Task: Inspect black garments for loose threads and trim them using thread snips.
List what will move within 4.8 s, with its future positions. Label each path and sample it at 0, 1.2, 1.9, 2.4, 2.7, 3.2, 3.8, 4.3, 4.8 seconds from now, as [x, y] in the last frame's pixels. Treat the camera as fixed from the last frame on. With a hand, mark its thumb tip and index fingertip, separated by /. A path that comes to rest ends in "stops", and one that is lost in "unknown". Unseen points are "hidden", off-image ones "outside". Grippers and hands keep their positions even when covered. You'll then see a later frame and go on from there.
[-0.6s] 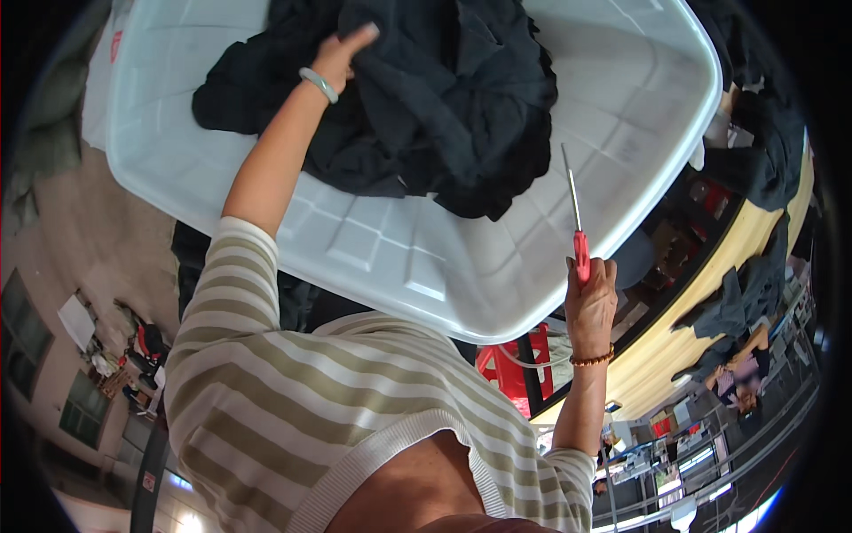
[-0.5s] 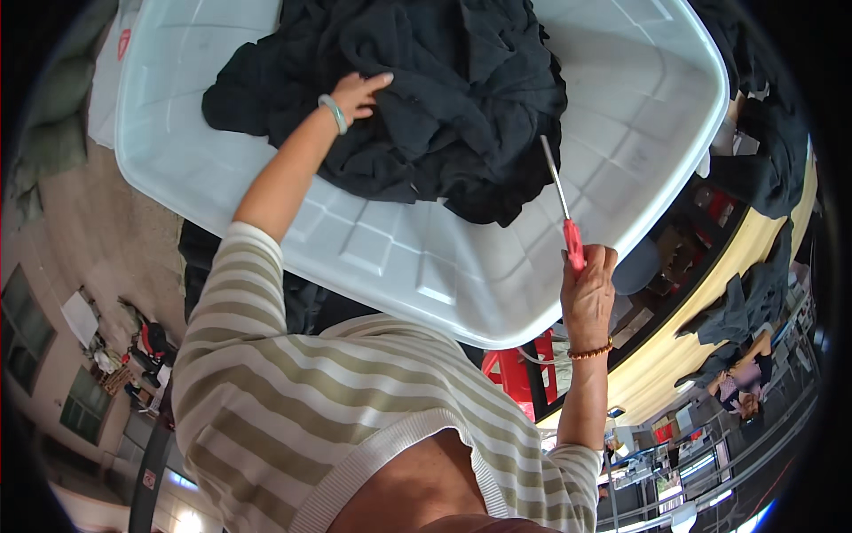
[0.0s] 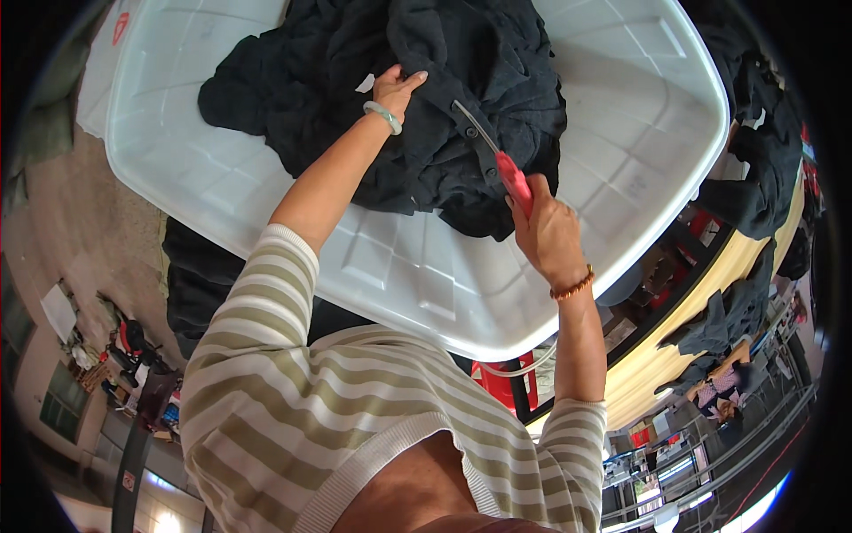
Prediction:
red-handled tool with metal tip and hose: [511, 177] [497, 229] [615, 298] [663, 332] [682, 346] [633, 311] [549, 260] [551, 260] [542, 246]
black buttoned garment: [466, 100] [476, 78] [635, 413] [757, 367] [708, 455] [706, 453] hidden hidden hidden
black buttoned garment: hidden hidden [444, 65] [444, 65] [444, 65] [450, 81] stops
left hand: [427, 75]/[423, 65] [459, 55]/[438, 33] [537, 516]/[553, 516] [671, 446]/[698, 427] [626, 346]/[629, 335] [467, 94]/[461, 75] [377, 126]/[379, 112] [451, 36]/[463, 8] [483, 70]/[470, 58]
right hand: [514, 201]/[528, 192] [511, 247]/[513, 239] [671, 209]/[679, 185] [750, 401]/[761, 401] [675, 357]/[680, 352] [629, 322]/[640, 304] [555, 280]/[557, 253] [557, 277]/[559, 251] [550, 266]/[551, 239]

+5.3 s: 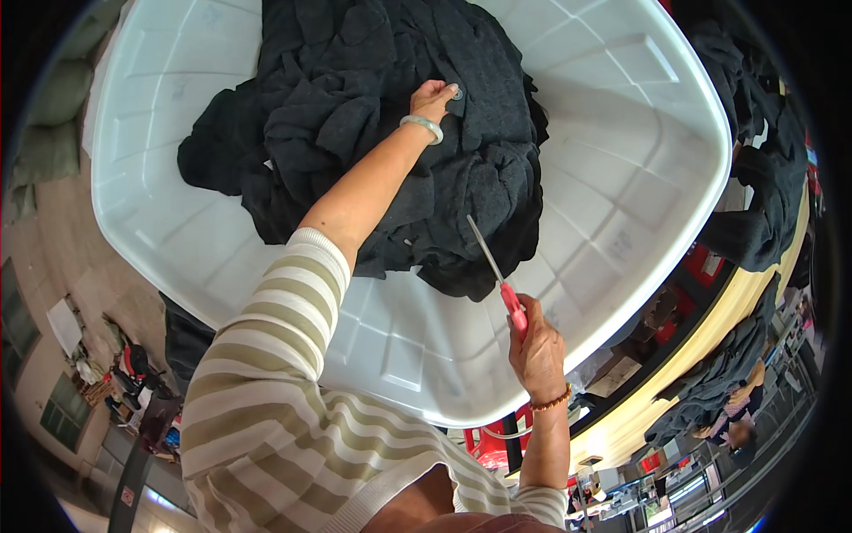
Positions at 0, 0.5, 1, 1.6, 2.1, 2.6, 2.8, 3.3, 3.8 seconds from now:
red-handled tool with metal tip and hose: [513, 302] [506, 150] [505, 269] [496, 265] [514, 287] [526, 239] [517, 200] [513, 393] [607, 439]
black buttoned garment: [426, 120] [406, 127] [405, 129] [403, 142] [396, 144] [414, 159] [414, 168] [429, 200] [527, 345]
left hand: [456, 87]/[449, 86] [452, 171]/[441, 170] [435, 211]/[426, 210] [433, 234]/[423, 233] [411, 178]/[408, 175] [449, 256]/[451, 249] [455, 282]/[455, 276] [389, 210]/[422, 224] [585, 354]/[593, 336]
right hand: [517, 318]/[522, 298] [504, 176]/[521, 165] [502, 292]/[517, 277] [499, 280]/[513, 266] [511, 311]/[524, 297] [510, 253]/[519, 284] [490, 215]/[501, 241] [487, 427]/[495, 416] [567, 467]/[571, 448]

